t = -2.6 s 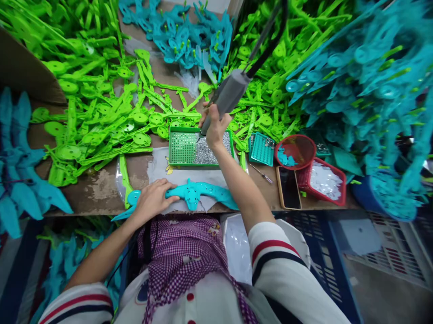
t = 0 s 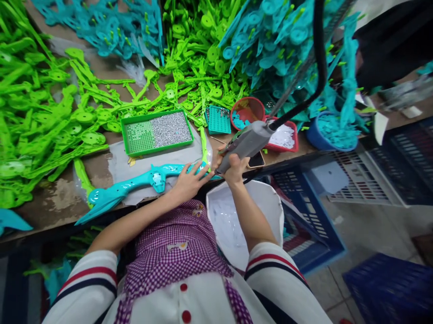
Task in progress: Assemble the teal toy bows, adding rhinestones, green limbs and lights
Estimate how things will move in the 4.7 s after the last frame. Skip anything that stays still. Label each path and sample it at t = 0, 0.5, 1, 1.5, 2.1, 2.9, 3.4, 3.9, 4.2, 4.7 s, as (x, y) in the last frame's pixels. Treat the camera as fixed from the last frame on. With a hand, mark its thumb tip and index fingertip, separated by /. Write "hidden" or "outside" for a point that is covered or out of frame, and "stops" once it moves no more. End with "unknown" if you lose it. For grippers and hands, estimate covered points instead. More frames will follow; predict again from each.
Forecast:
grey electric screwdriver: (246, 146) (255, 149) (246, 151) (267, 151) (251, 153) (243, 154) (252, 148) (264, 140) (268, 142) (212, 113)
teal toy bow with green limbs: (157, 177) (156, 177) (157, 177) (156, 177) (156, 177) (157, 177) (156, 177) (156, 178) (157, 177) (146, 179)
left hand: (199, 182)/(213, 175) (202, 181)/(210, 171) (204, 179)/(210, 172) (199, 181)/(214, 175) (203, 179)/(209, 172) (203, 178)/(208, 172) (203, 178)/(208, 172) (225, 175)/(225, 182) (221, 170)/(226, 177) (105, 206)/(97, 202)
right hand: (231, 153)/(216, 147) (237, 160)/(221, 153) (231, 159)/(216, 152) (246, 160)/(227, 153) (235, 160)/(220, 149) (219, 157)/(216, 154) unknown

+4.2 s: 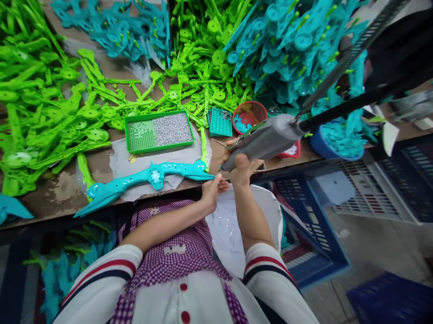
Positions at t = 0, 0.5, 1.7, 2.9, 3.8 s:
grey electric screwdriver: (262, 143) (209, 112) (135, 99) (72, 47) (72, 47)
teal toy bow with green limbs: (156, 175) (144, 174) (144, 171) (130, 173) (142, 179)
left hand: (220, 172)/(225, 179) (104, 199)/(97, 195) (108, 179)/(102, 177) (86, 171)/(89, 177) (108, 186)/(101, 184)
right hand: (240, 153)/(226, 143) (196, 128)/(191, 129) (127, 108)/(129, 116) (97, 212)/(97, 191) (139, 140)/(145, 114)

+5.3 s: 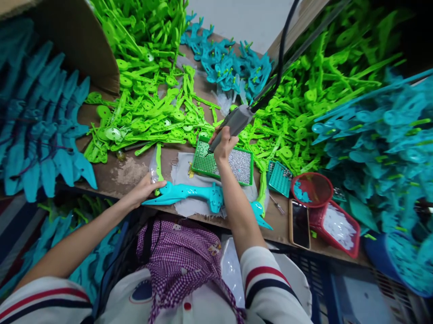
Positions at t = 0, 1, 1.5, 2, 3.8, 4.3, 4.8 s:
grey electric screwdriver: (231, 126) (190, 163) (211, 141) (228, 124) (149, 193) (201, 175) (232, 127)
teal toy bow with green limbs: (214, 196) (215, 199) (211, 201) (213, 201) (207, 205) (215, 202) (217, 199)
left hand: (171, 182)/(164, 176) (168, 184)/(165, 178) (168, 180)/(166, 177) (154, 183)/(146, 172) (151, 203)/(149, 200) stops
right hand: (225, 123)/(213, 131) (184, 160)/(165, 159) unknown

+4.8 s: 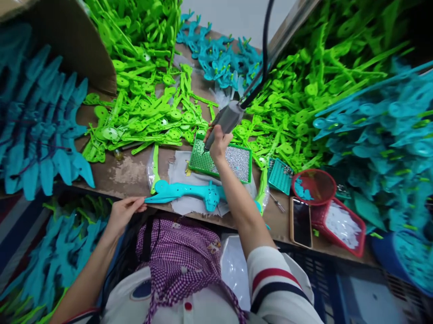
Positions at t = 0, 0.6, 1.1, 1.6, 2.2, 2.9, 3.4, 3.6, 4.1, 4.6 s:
grey electric screwdriver: (225, 122) (230, 122) (203, 162) (192, 167) (225, 124) (243, 122) (222, 164) (216, 167) (235, 123) (230, 122)
right hand: (216, 122)/(207, 129) (227, 120)/(211, 123) (189, 175)/(174, 165) (179, 177)/(175, 174) (217, 123)/(206, 126) (240, 124)/(216, 121) (213, 173)/(196, 166) (203, 179)/(193, 173) (230, 131)/(213, 133) (222, 120)/(207, 125)

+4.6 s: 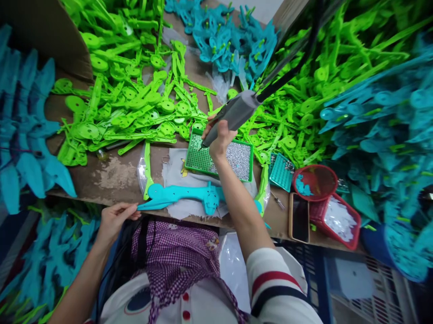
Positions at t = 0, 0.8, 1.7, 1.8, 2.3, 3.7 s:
grey electric screwdriver: (231, 116) (254, 113) (391, 241) (400, 245) (334, 190) (255, 117)
teal toy bow with green limbs: (210, 197) (209, 197) (201, 198) (201, 198) (209, 201) (217, 205)
left hand: (138, 206)/(136, 206) (137, 206)/(135, 206) (189, 198)/(191, 189) (190, 198)/(191, 189) (167, 195)/(162, 176) (241, 144)/(221, 128)
right hand: (222, 114)/(205, 119) (243, 115)/(220, 110) (344, 245)/(289, 200) (349, 246)/(288, 194) (280, 186)/(265, 174) (267, 216)/(262, 207)

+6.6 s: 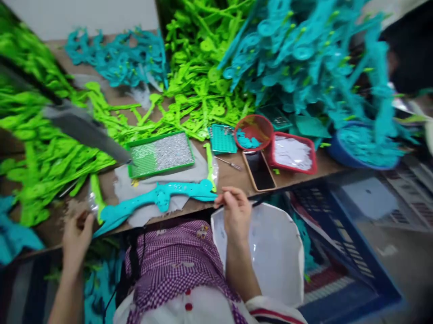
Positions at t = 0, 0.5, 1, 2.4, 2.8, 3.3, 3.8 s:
teal toy bow with green limbs: (162, 195) (163, 201) (152, 196) (152, 205) (152, 192) (143, 190) (143, 190)
right hand: (227, 190)/(226, 189) (119, 241)/(122, 246) (107, 232)/(112, 247) (204, 161)/(209, 162) (217, 143)/(222, 145) (220, 123)/(226, 128) (235, 134)/(236, 141)

